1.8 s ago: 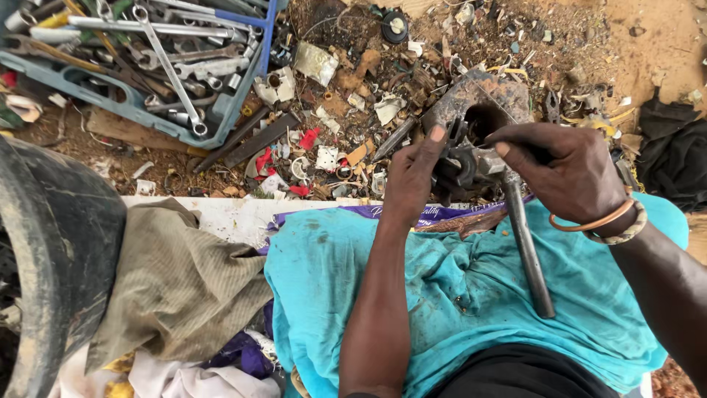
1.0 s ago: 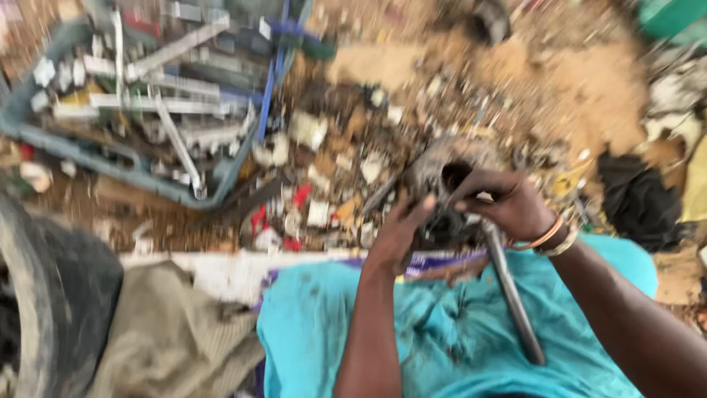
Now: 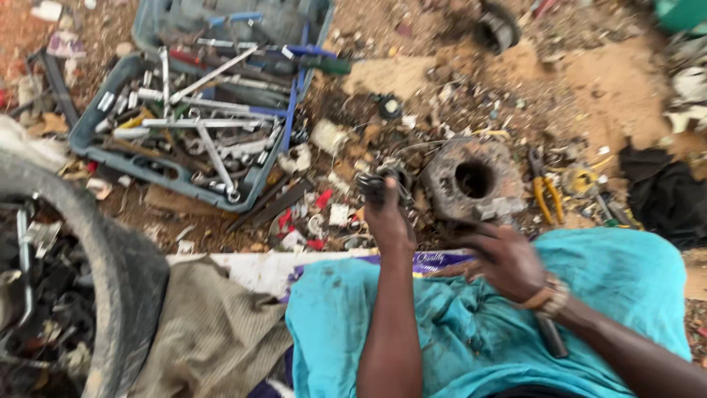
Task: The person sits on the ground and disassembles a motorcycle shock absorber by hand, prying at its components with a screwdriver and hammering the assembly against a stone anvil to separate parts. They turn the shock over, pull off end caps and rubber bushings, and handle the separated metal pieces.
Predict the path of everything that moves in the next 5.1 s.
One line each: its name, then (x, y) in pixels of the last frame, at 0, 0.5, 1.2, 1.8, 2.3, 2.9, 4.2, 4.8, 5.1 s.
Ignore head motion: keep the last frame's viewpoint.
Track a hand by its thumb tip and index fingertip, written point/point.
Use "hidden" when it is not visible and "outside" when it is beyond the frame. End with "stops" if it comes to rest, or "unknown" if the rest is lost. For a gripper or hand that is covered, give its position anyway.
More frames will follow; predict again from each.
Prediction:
small black metal lever housing: (383, 186) (336, 191) (374, 180) (366, 179) stops
thin steel cable: (425, 210) (423, 186) (435, 207) (463, 201) (487, 195) (476, 212) hidden hidden hidden
left hand: (391, 181)/(384, 176) (329, 186)/(328, 180) (370, 175)/(374, 168) (390, 178)/(357, 172) (412, 190)/(406, 190) (462, 202)/(462, 192) (437, 192)/(435, 182) (456, 201)/(465, 190) (462, 201)/(455, 191)
right hand: (482, 254)/(473, 236) (594, 216)/(608, 190) (475, 197)/(494, 158) (592, 191)/(572, 172) (591, 206)/(578, 191) (494, 208)/(488, 209) (550, 163)/(552, 153) (523, 172)/(526, 165) (531, 173)/(531, 168)

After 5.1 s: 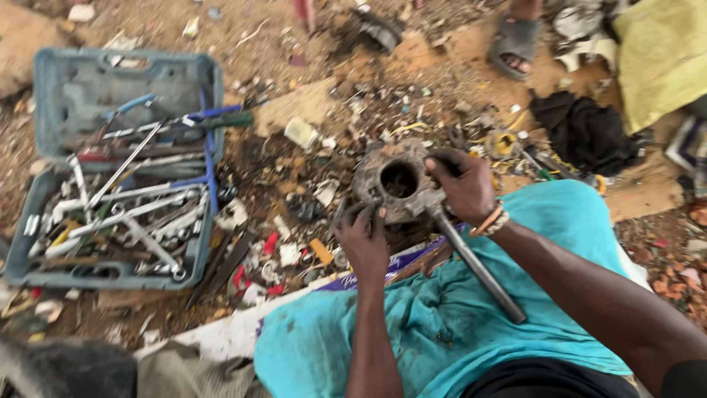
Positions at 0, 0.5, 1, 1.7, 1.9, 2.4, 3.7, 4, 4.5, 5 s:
thin steel cable: hidden (398, 203) (398, 202) (388, 194) (389, 205) (386, 177) (359, 205) (340, 162) (374, 197) (352, 157)
left hand: (378, 212)/(371, 204) (376, 213)/(368, 194) (377, 214)/(375, 205) (377, 213)/(353, 193) (384, 215)/(374, 196) (262, 240)/(272, 236) (255, 241)/(258, 234) (319, 212)/(311, 202) (347, 210)/(343, 203) (338, 211)/(335, 202)
right hand: (427, 167)/(429, 161) (417, 172)/(418, 167) (413, 170)/(412, 166) (407, 181)/(406, 176) (399, 206)/(396, 197) (479, 144)/(478, 145) (466, 171)/(460, 170) (480, 155)/(482, 150) (415, 163)/(418, 158) (457, 159)/(460, 153)

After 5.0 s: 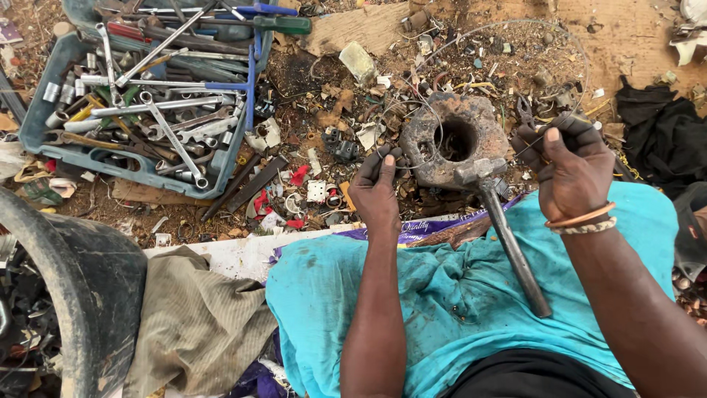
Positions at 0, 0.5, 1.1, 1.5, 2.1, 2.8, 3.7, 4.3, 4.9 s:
thin steel cable: (425, 99) (428, 118) (428, 124) (366, 126) (372, 121) (425, 141) (466, 146) (462, 164) (462, 174)
left hand: (390, 157)/(388, 147) (407, 160)/(405, 149) (414, 160)/(412, 148) (360, 155)/(355, 145) (368, 157)/(362, 147) (416, 159)/(411, 142) (401, 175)/(394, 161) (432, 169)/(427, 153) (391, 167)/(387, 155)
right hand: (552, 130)/(558, 124) (498, 122)/(505, 117) (455, 139)/(459, 131) (535, 183)/(523, 172) (556, 172)/(548, 168) (456, 160)/(457, 154) (511, 146)/(492, 145) (493, 163)/(476, 154) (501, 167)/(479, 165)

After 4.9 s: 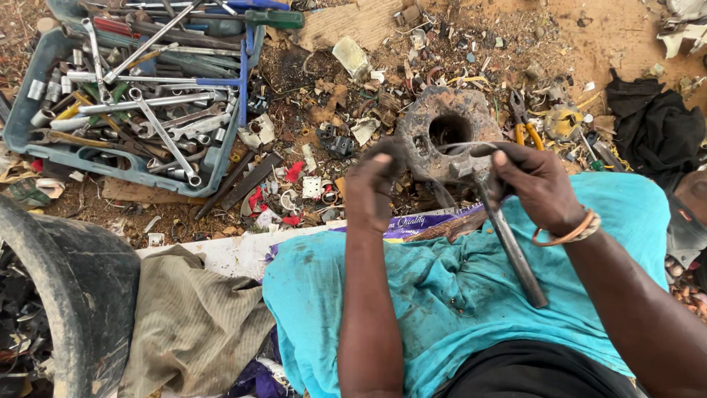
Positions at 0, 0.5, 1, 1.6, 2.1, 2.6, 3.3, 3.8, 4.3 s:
thin steel cable: (458, 166) (449, 180) (444, 174) (449, 190) (446, 168) (454, 178) (453, 164) (415, 149) (303, 179)
left hand: (388, 161)/(383, 148) (427, 175)/(427, 161) (437, 186)/(435, 150) (375, 154)/(366, 141) (446, 173)/(443, 163) (433, 167)/(448, 171) (444, 166)/(440, 160) (416, 160)/(409, 151) (290, 172)/(294, 168)
right hand: (497, 158)/(476, 156) (471, 175)/(465, 165) (459, 184)/(451, 164) (484, 167)/(481, 157) (459, 174)/(458, 159) (480, 153)/(478, 141) (477, 161)/(475, 148) (471, 131)/(476, 125) (323, 159)/(311, 134)

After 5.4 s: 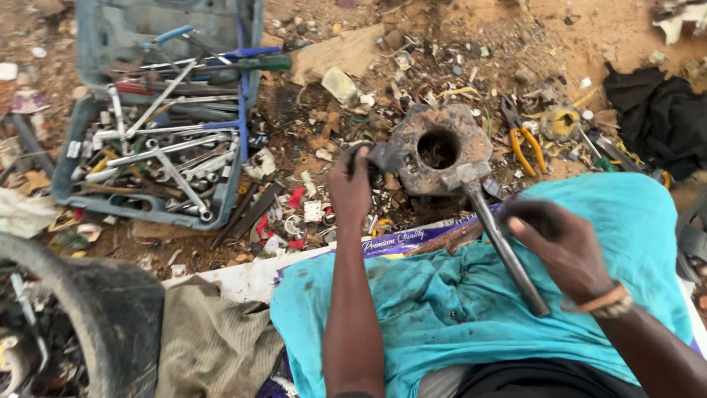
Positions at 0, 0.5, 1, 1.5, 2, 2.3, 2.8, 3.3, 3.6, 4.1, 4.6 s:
small black metal lever housing: (378, 158) (437, 167) (430, 185) (445, 185) (444, 238) hidden hidden hidden hidden hidden hidden
thin steel cable: (356, 160) hidden hidden hidden (324, 158) (285, 171) (276, 182) (253, 198) (249, 194) (242, 190) (253, 183)
left hand: (361, 154)/(361, 150) (391, 149)/(425, 142) (380, 161)/(415, 136) (407, 152)/(430, 158) (323, 152)/(332, 142) (271, 163)/(280, 154) (257, 173)/(267, 166) (228, 193)/(240, 186) (218, 195)/(231, 185) (218, 192)/(231, 184) (235, 181)/(244, 175)
right hand: (513, 224)/(509, 205) (467, 186)/(472, 160) (451, 217)/(458, 173) (452, 207)/(463, 167) (453, 234)/(446, 220) (410, 75)/(411, 56) (441, 311)/(431, 288) (486, 306)/(476, 285) (457, 288)/(447, 275) (396, 83)/(389, 59) (396, 51)/(389, 40)

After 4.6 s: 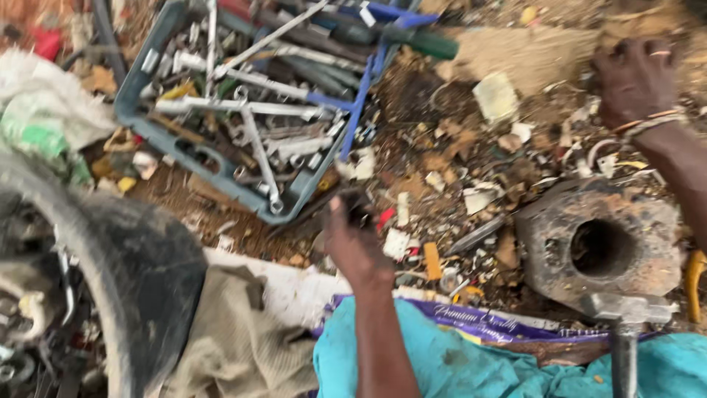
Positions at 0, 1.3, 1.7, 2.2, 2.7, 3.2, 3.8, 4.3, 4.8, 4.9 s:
round metal brake backing plate: outside outside outside outside outside (609, 258) (600, 245) (600, 268) stops
curved silver brake shoes: hidden hidden hidden hidden hidden (653, 258) (645, 245) (623, 253) (597, 230) (577, 218)
steel-handled hammer: (625, 354) (625, 354) (625, 354) (625, 354) (625, 354) (625, 354) (609, 383) outside stops
olive corduroy rag: (243, 337) (246, 343) (252, 337) (259, 328) (268, 318) stops
left hand: (332, 201)/(344, 195) (280, 348)/(263, 338) (315, 317)/(277, 291) (441, 174)/(427, 156) (479, 181)/(466, 164) (646, 316)/(620, 232) (655, 297)/(622, 224) (621, 271)/(610, 229) (604, 252)/(592, 214) (591, 245)/(577, 209)
right hand: (600, 81)/(600, 63) outside (685, 359)/(683, 333) outside outside (662, 328)/outside (604, 389)/(635, 358) outside (625, 290)/(676, 248) (645, 297)/(693, 258)

